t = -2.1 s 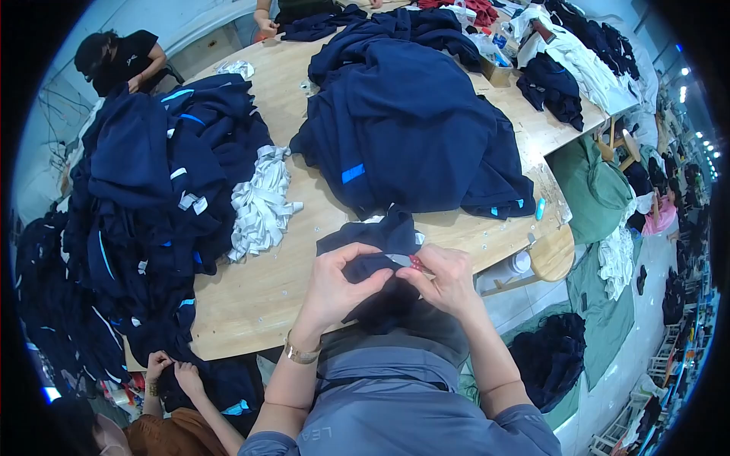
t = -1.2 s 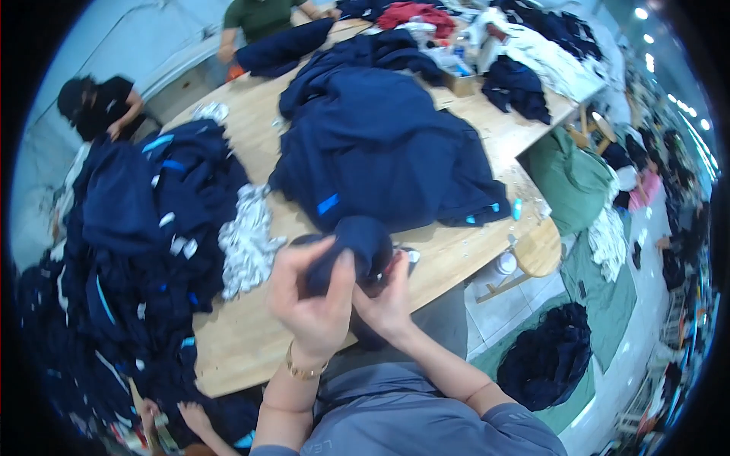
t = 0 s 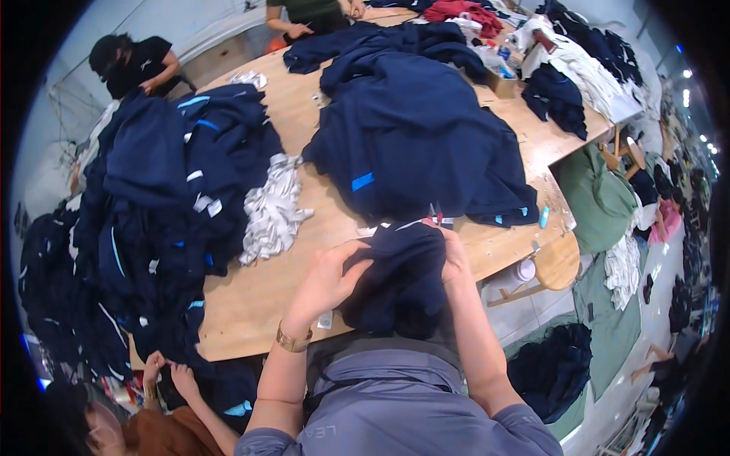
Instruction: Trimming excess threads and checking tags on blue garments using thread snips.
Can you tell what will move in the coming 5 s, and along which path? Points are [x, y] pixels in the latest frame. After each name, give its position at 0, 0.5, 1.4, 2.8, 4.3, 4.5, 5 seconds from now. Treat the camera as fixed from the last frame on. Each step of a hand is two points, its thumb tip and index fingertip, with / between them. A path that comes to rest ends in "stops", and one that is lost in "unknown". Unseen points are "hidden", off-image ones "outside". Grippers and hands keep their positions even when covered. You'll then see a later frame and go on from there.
navy garment with white stripe: [397, 279] [387, 281] [378, 277] [382, 269] [388, 278] stops
red thread snips: [436, 219] [444, 223] [451, 240] [469, 241] [446, 233] [432, 246] [423, 254]
left hand: [368, 266]/[366, 246] [371, 264]/[362, 253] [309, 227]/[303, 222] [371, 265]/[369, 271] [386, 255]/[384, 242] [387, 256]/[386, 244] [386, 254]/[380, 243]
right hand: [422, 222]/[422, 220] [406, 240]/[429, 237] [429, 257]/[447, 256] [438, 238]/[450, 241] [406, 257]/[426, 246] [401, 255]/[425, 251] [414, 264]/[437, 263]

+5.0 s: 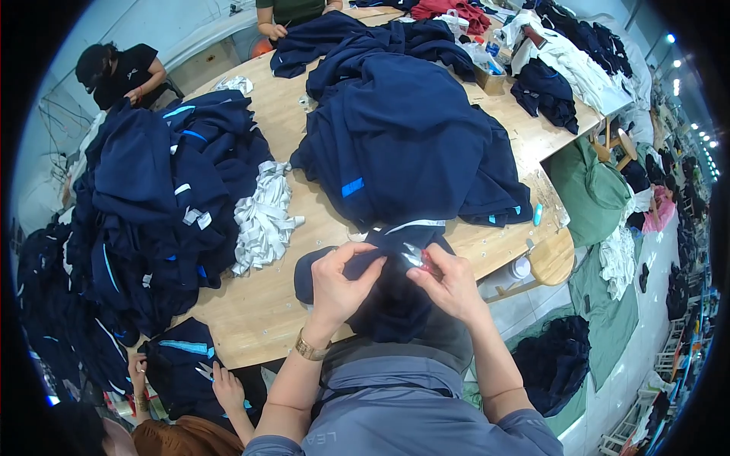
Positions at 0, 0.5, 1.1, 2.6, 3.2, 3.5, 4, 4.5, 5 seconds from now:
navy garment with white stripe: [383, 285] [386, 288] [386, 289] [388, 279] [386, 282] [379, 280] [381, 250] [401, 266] [380, 255]
red thread snips: [417, 260] [412, 260] [410, 262] [460, 226] [450, 228] [432, 239] [461, 229] [501, 227] [508, 220]
left hand: [380, 261]/[373, 250] [381, 263]/[376, 252] [383, 264]/[377, 251] [370, 276]/[374, 251] [381, 258]/[377, 248] [377, 236]/[367, 221] [414, 265]/[404, 257] [301, 263]/[294, 261] [266, 252]/[257, 243]
right hand: [409, 271]/[432, 268] [401, 271]/[426, 270] [401, 272]/[426, 265] [438, 263]/[448, 241] [428, 251]/[437, 242] [412, 269]/[427, 259] [434, 237]/[447, 239] [471, 236]/[485, 235] [479, 222]/[497, 215]

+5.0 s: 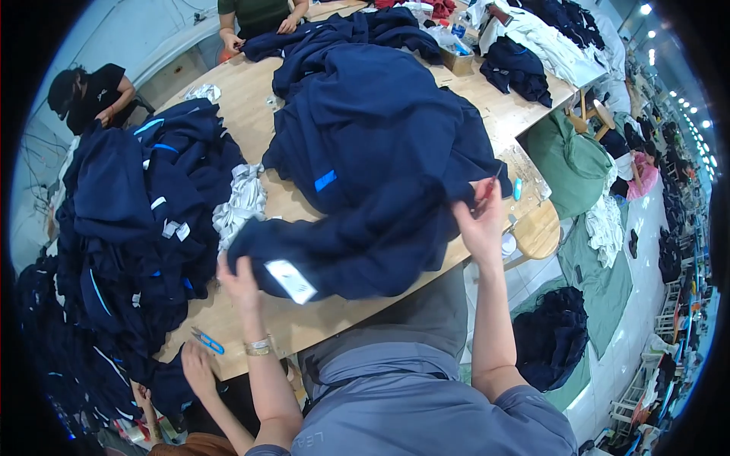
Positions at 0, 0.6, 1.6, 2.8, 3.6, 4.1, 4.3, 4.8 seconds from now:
navy garment with white stripe: [359, 245] [338, 247] [358, 274] [356, 272] stops
red thread snips: [485, 197] [513, 171] [426, 189] [435, 214] [466, 206] [433, 223] [463, 211] [446, 201]
left hand: [248, 255]/[239, 248] [209, 247]/[234, 227] [383, 236]/[384, 224] [382, 229]/[384, 236] [358, 209]/[371, 242] [361, 208]/[374, 239] [361, 211]/[372, 239] [363, 198]/[365, 208]
right hand: [456, 202]/[473, 193] [481, 184]/[498, 179] [417, 215]/[430, 203] [402, 232]/[422, 225] [429, 207]/[443, 208] [412, 227]/[430, 222] [437, 213]/[448, 213] [426, 216]/[441, 208]

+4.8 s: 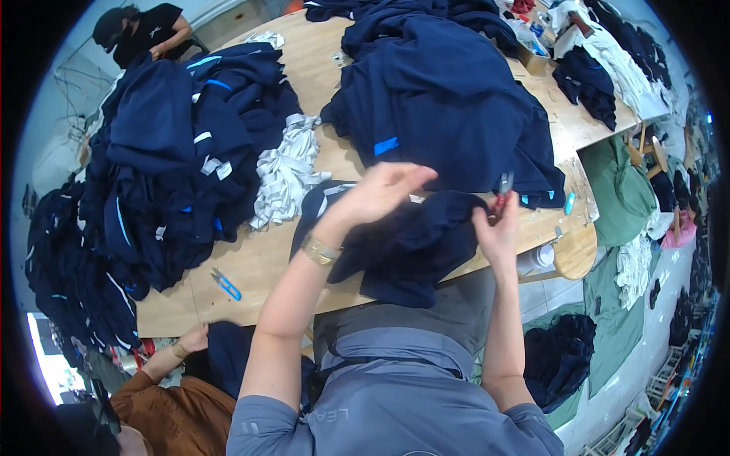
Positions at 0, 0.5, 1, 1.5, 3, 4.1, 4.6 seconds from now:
navy garment with white stripe: [394, 243] [405, 243] [407, 242] [397, 188] [388, 236] [359, 231] [359, 226]
red thread snips: [502, 196] [530, 217] [530, 226] [614, 214] [509, 242] [473, 227] [446, 240]
left hand: [423, 174]/[422, 184] [374, 249]/[360, 233] [373, 228]/[369, 226] [194, 171]/[186, 159] [462, 214]/[444, 209] [415, 242]/[412, 237] [410, 241]/[405, 216]
right hand: [479, 207]/[496, 202] [511, 227]/[523, 226] [510, 233]/[523, 232] [591, 196]/[605, 209] [494, 239]/[506, 248] [435, 236]/[457, 243] [422, 238]/[438, 237]

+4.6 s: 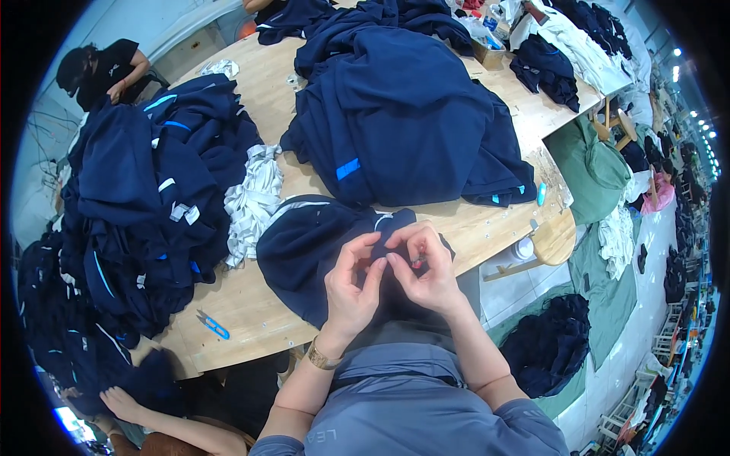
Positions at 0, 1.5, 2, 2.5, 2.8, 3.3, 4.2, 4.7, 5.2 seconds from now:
navy garment with white stripe: [331, 256] [358, 265] [354, 257] [363, 252] [352, 253] [349, 250] [337, 254] [338, 254] [349, 260]
red thread snips: [420, 258] [443, 241] [458, 233] [475, 228] [473, 235] [462, 246] [418, 257] [414, 255] [430, 215]
left hand: [384, 263]/[375, 239] [363, 243]/[356, 222] [367, 249]/[373, 260] [338, 236]/[344, 230] [398, 280]/[412, 296] [364, 245]/[384, 237] [366, 237]/[381, 228] [373, 245]/[381, 235] [388, 328]/[376, 332]
right hand: [395, 259]/[411, 256] [420, 253]/[431, 248] [427, 241]/[445, 243] [444, 229]/[460, 237] [443, 230]/[457, 240] [421, 242]/[444, 246] [405, 267]/[426, 263] [405, 264]/[428, 264] [409, 219]/[425, 223]

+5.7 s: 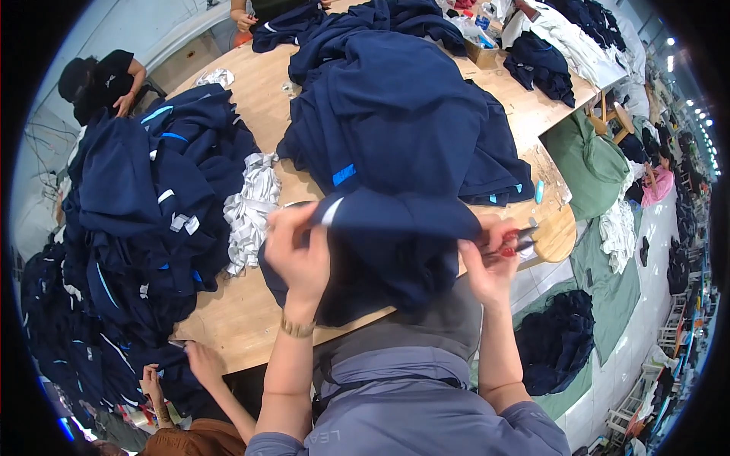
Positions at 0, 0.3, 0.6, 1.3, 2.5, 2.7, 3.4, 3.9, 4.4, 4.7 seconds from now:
navy garment with white stripe: [371, 251] [359, 260] [358, 267] [356, 267] [367, 266] [365, 267] [353, 265] [344, 263] stops
red thread snips: [513, 242] [473, 247] [452, 204] [447, 283] [483, 262] [492, 259] [435, 243] [399, 251] [402, 250] [405, 244]
left hand: [326, 227]/[324, 215] [363, 331]/[353, 326] [348, 233]/[339, 229] [340, 298]/[337, 296] [360, 285]/[347, 276] [388, 276]/[406, 281] [349, 241]/[367, 232] [350, 240]/[371, 230] [350, 244]/[374, 237] [364, 248]/[370, 236]
right hand: [455, 245]/[484, 241] [456, 258]/[470, 257] [428, 212]/[441, 213] [439, 283]/[438, 278] [471, 263]/[480, 263] [476, 256]/[486, 259] [417, 255]/[434, 251] [389, 260]/[414, 257] [390, 258]/[415, 259] [393, 255]/[411, 253]

